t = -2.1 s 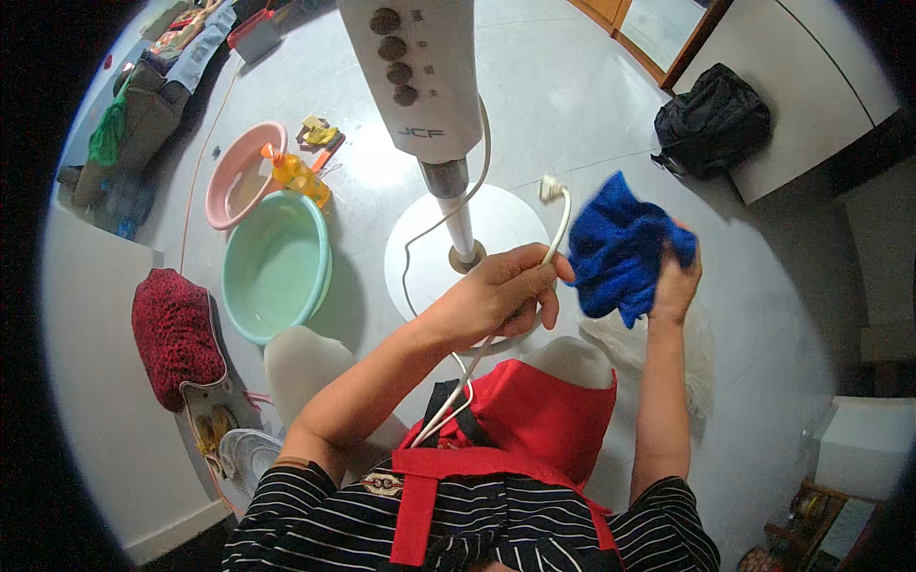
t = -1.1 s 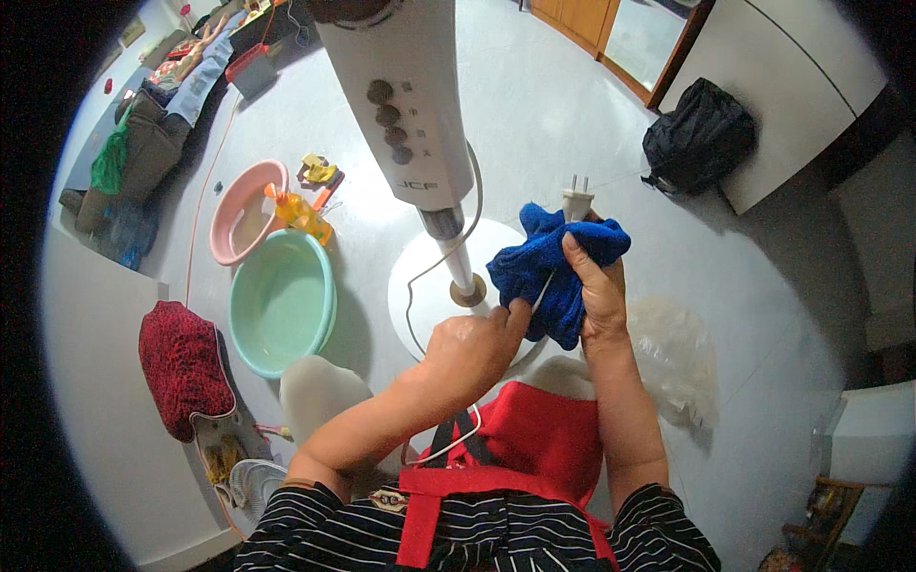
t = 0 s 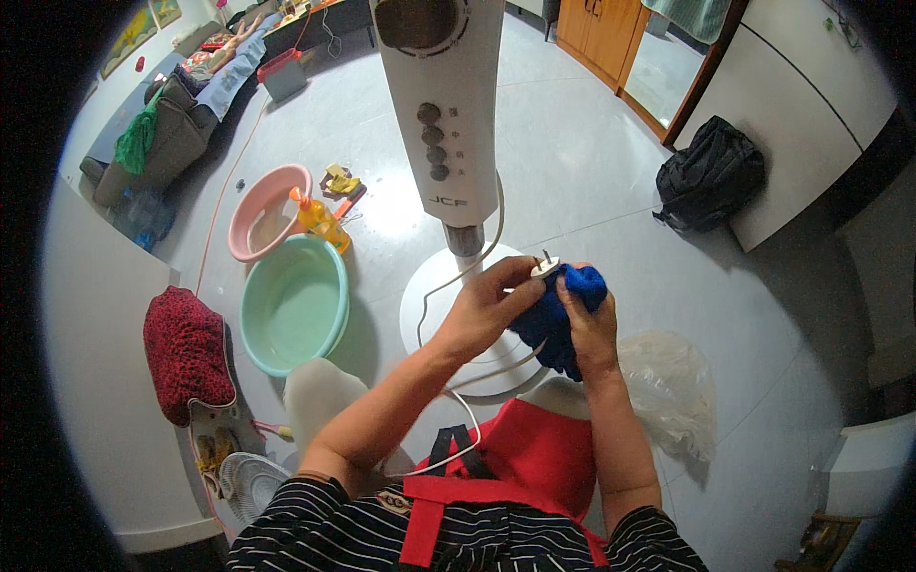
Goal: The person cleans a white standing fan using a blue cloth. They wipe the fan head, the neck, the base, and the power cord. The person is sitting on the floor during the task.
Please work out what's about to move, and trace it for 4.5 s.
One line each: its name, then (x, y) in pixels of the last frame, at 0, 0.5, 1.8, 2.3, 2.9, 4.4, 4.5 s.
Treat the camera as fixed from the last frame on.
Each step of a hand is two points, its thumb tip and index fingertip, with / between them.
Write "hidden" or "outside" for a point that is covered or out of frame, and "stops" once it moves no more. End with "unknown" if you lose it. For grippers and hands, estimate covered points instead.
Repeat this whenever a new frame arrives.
blue cloth: (555, 317) (576, 308) (566, 329) (566, 312) (546, 314) (603, 296) (606, 298)
white power cord with plug: (479, 378) (491, 383) (497, 373) (490, 371) (494, 360) (527, 359) (528, 359)
left hand: (534, 279)/(538, 271) (528, 250)/(539, 243) (536, 262)/(531, 250) (566, 263)/(561, 231) (593, 166)/(591, 145) (600, 245)/(606, 232) (602, 245)/(607, 232)
right hand: (560, 280)/(559, 276) (612, 269)/(599, 271) (577, 291)/(577, 274) (557, 302)/(567, 274) (549, 305)/(556, 285) (653, 276)/(613, 251) (649, 275)/(612, 252)

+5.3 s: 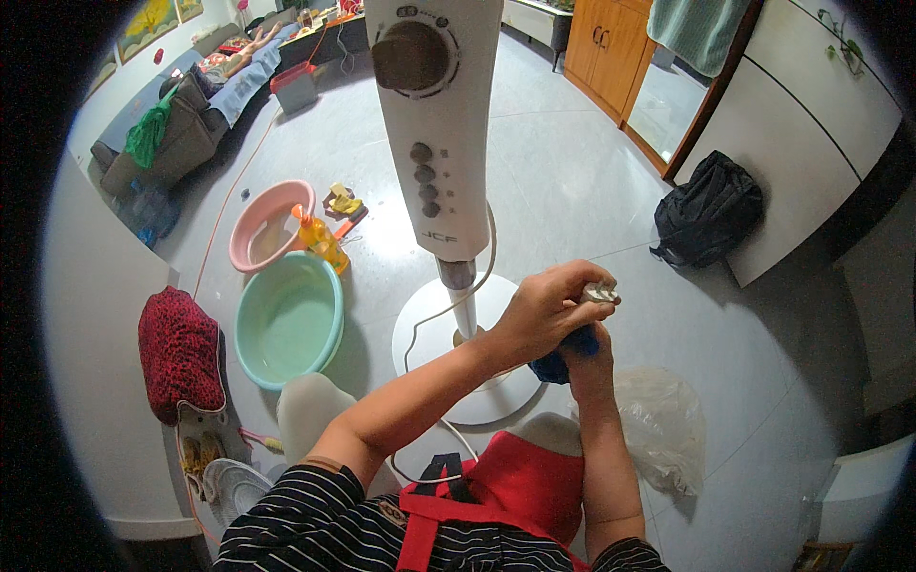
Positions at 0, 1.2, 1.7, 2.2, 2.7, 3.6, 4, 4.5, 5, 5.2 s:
blue cloth: (564, 355) (569, 364) (561, 318) (576, 360) (608, 341) (548, 341) (565, 337) (625, 352) (658, 372) (679, 402)
white power cord with plug: (461, 436) (543, 348) (435, 307) (426, 384) (456, 329) (475, 379) (517, 400) (418, 465) (581, 321) (564, 307)
left hand: (604, 310)/(607, 284) (588, 327)/(588, 325) (483, 328)/(507, 372) (66, 349)/(85, 388) (109, 291)/(126, 288) (505, 391)/(501, 421) (485, 419)/(478, 453) (145, 415)/(187, 456) (590, 374)/(572, 383) (608, 361)/(600, 344)
right hand: (547, 337)/(560, 309) (538, 347)/(552, 326) (545, 334)/(551, 319) (581, 357)/(578, 345) (611, 341)/(616, 321) (521, 378)/(519, 358) (558, 345)/(563, 327) (639, 341)/(646, 329) (696, 373)/(684, 357) (719, 413)/(708, 392)

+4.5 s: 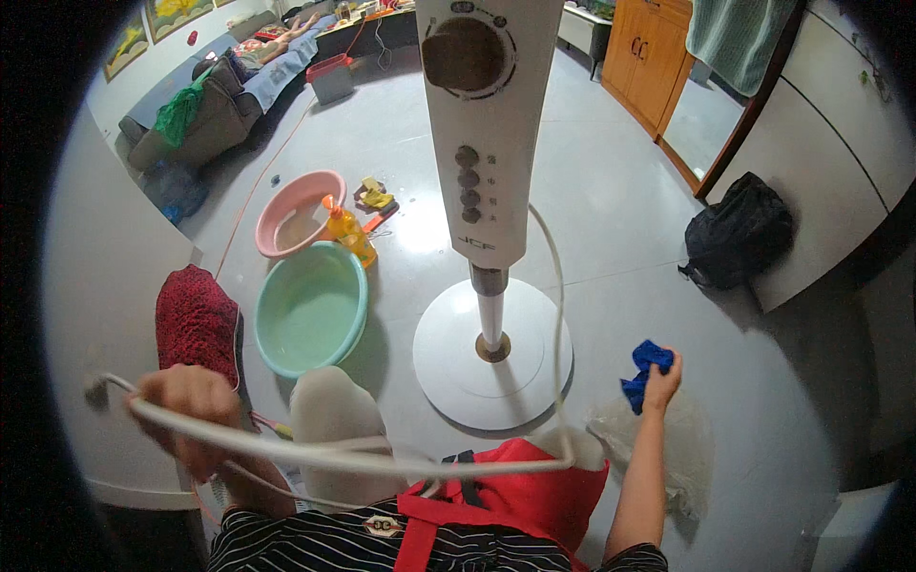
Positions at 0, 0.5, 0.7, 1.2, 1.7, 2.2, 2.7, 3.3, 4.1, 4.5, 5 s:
blue cloth: (646, 369) (676, 392) (695, 424) (664, 406) (403, 340) (490, 289) (459, 352) (470, 358) (450, 363) (447, 306) (458, 307)
white power cord with plug: (429, 468) (606, 337) (590, 320) (499, 390) stops
left hand: (156, 402)/(197, 445) (612, 392)/(593, 399) (629, 377)/(622, 360) (578, 422)/(591, 365) (457, 311)/(451, 292) (506, 296)/(500, 241) (468, 360)/(445, 340) (495, 381)/(496, 356) (450, 376)/(433, 358) (472, 317)/(453, 301) (475, 325)/(464, 307)
right hand: (660, 359)/(668, 348) (714, 395)/(704, 379) (733, 438)/(724, 416) (709, 410)/(690, 378) (566, 336)/(583, 294) (531, 181)/(588, 149) (495, 162)/(590, 114) unknown

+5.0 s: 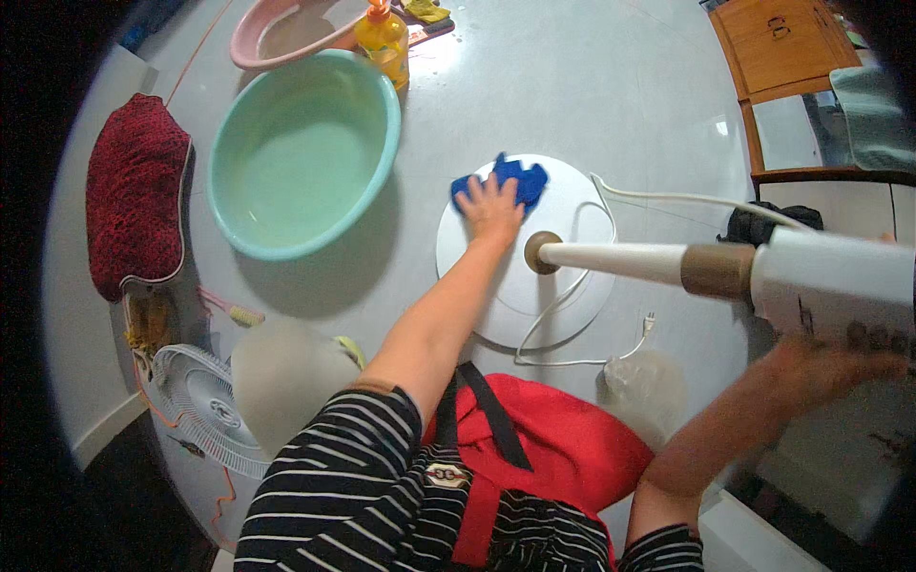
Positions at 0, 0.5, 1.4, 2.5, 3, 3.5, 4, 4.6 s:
blue cloth: (508, 183) (532, 307) (559, 176) (494, 289) (573, 179) (454, 216) (509, 311) (564, 300)
white power cord with plug: (558, 300) (558, 300) (587, 326) (594, 343) (593, 321) (594, 322) (580, 324) (653, 343)
left hand: (523, 213)/(516, 186) (538, 332)/(548, 318) (545, 175)/(552, 159) (509, 282)/(506, 261) (555, 182)/(573, 182) (476, 193)/(475, 174) (506, 339)/(516, 316) (558, 324)/(564, 318)
right hand: (893, 375)/(894, 307) (788, 354)/(788, 309) (552, 358)/(551, 351) (607, 363)/(606, 351) (567, 368)/(565, 358) (570, 359)/(567, 349) (549, 352)/(559, 345) (620, 359)/(617, 357)

